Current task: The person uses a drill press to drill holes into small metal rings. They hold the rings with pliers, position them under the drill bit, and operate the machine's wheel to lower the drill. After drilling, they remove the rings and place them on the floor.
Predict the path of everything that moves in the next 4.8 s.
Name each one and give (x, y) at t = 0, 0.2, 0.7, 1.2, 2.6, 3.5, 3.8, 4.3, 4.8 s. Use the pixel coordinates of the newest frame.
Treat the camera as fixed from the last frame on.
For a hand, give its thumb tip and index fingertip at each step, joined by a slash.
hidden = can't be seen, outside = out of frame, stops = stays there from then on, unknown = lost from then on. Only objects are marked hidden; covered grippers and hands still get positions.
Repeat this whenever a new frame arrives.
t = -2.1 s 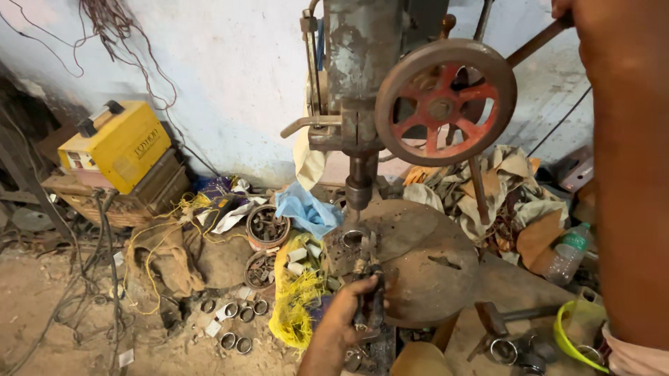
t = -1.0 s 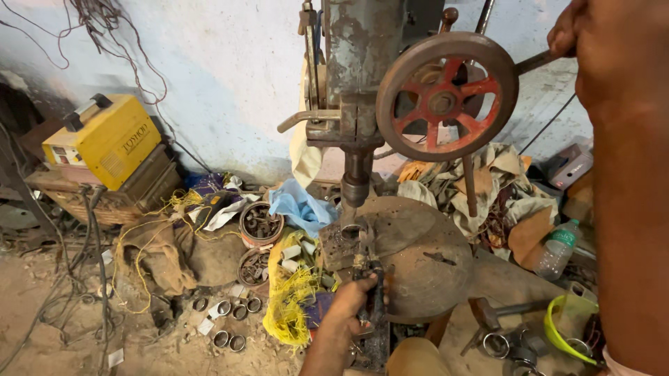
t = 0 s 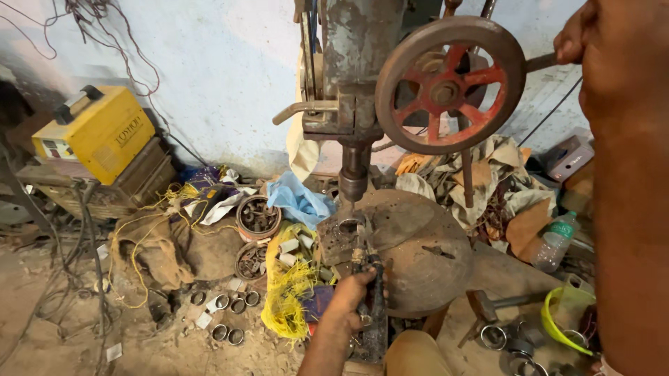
drill press feed lever: (542, 63) (543, 64) (540, 76) (539, 80) (505, 161) (507, 163) (507, 161) (508, 157) (508, 154)
right hand: outside/(590, 38) outside/(587, 43) (597, 17)/(572, 46) (595, 24)/(575, 61) (551, 194)/(532, 222) (549, 202)/(527, 224) (544, 201)/(526, 223) (508, 190)/(529, 215) (524, 164)/(531, 194)

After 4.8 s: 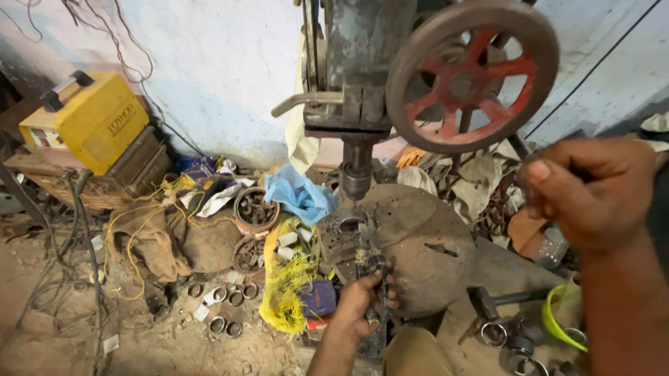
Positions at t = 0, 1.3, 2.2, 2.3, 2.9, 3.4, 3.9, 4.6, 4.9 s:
drill press feed lever: (520, 148) (517, 157) (564, 91) (563, 94) (516, 160) (515, 159) (510, 162) (500, 159) (499, 153)
right hand: (536, 159)/(542, 191) (539, 183)/(536, 197) (613, 111)/(609, 91) (622, 72)/(615, 70) (549, 184)/(536, 199) (556, 184)/(540, 201) (561, 189)/(539, 198) (542, 197)/(515, 202) (541, 188)/(516, 191)

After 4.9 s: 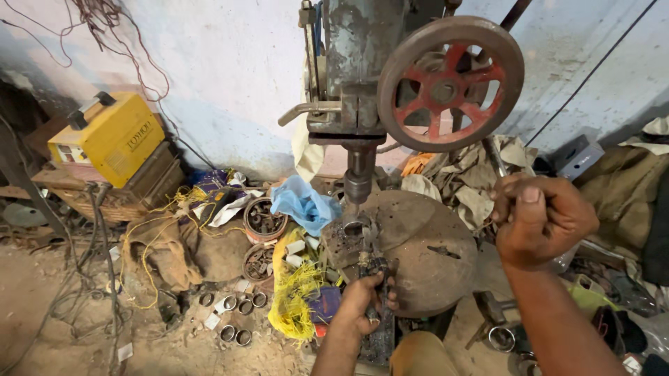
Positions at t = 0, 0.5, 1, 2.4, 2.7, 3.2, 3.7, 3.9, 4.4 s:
dark-handled pliers: (371, 267) (369, 265) (369, 263) (360, 254) (361, 253) (369, 257) (369, 258) (369, 260) (371, 269)
small metal ring: (353, 229) (352, 228) (351, 225) (341, 219) (342, 219) (350, 221) (350, 222) (350, 223) (352, 231)
drill press feed lever: (494, 158) (491, 154) (490, 152) (470, 129) (473, 128) (492, 132) (485, 128) (486, 129) (494, 151)
left hand: (381, 272)/(390, 274) (378, 270)/(387, 274) (376, 268)/(384, 272) (367, 249)/(381, 259) (366, 250)/(379, 258) (374, 254)/(391, 260) (374, 259)/(389, 267) (372, 263)/(385, 272) (374, 275)/(384, 280)
right hand: (535, 189)/(513, 194) (532, 184)/(509, 189) (529, 179)/(506, 186) (491, 157)/(477, 163) (498, 161)/(486, 165) (498, 159)/(491, 162) (458, 175)/(460, 166) (465, 172)/(469, 163) (511, 167)/(497, 168)

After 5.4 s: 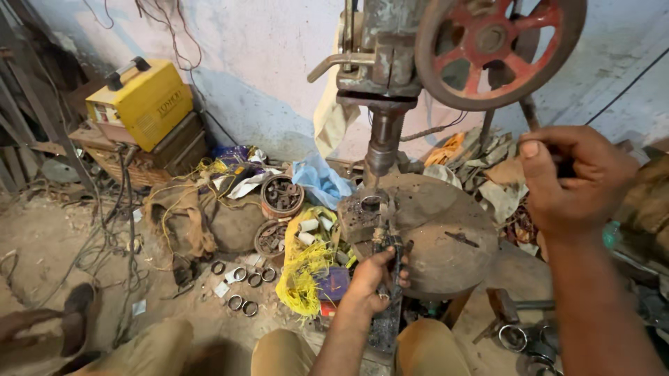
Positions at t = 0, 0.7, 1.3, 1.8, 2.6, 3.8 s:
drill press feed lever: (530, 114) (532, 120) (529, 117) (528, 125) (526, 134) (523, 128)
left hand: (393, 245)/(402, 251) (390, 250)/(398, 257) stops
right hand: (531, 141)/(533, 142) (548, 143)/(543, 153) (545, 141)/(543, 149) (556, 152)/(550, 153) (551, 174)/(542, 172) (540, 164)/(535, 164)

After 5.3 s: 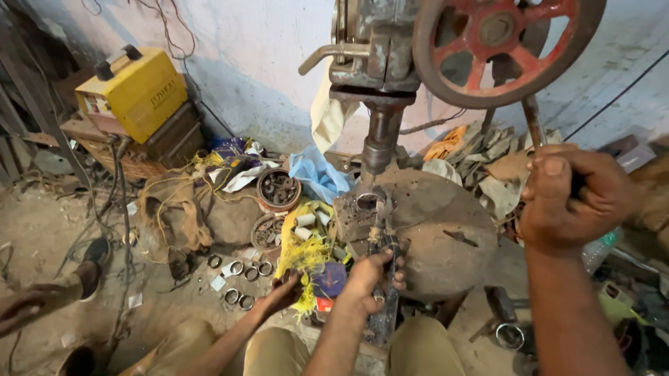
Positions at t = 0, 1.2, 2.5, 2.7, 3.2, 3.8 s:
right hand: (554, 158)/(546, 164) (558, 161)/(547, 165) (551, 167)/(537, 168) (550, 168)/(536, 167) (551, 169)/(535, 169) (550, 171)/(536, 173)

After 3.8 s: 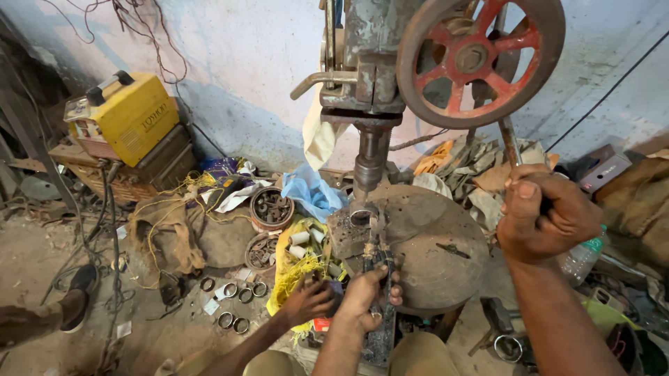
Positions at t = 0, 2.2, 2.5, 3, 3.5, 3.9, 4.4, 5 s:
dark-handled pliers: (376, 259) (391, 293) (379, 301) (336, 312) (232, 320) (202, 307) (235, 300) (268, 308)
small metal ring: (361, 218) (387, 242) (374, 250) (326, 259) hidden hidden hidden hidden
drill press feed lever: (510, 141) outside (560, 10) hidden hidden hidden hidden hidden
left hand: (386, 266)/(393, 266) (391, 308)/(395, 303) (395, 330)/(402, 324) (332, 327)/(338, 325) (243, 325)/(245, 325) (212, 315)/(211, 314) (232, 303)/(236, 293) (277, 334)/(278, 315)
right hand: (530, 185)/(518, 186) outside outside (476, 287)/(477, 282) outside outside outside outside

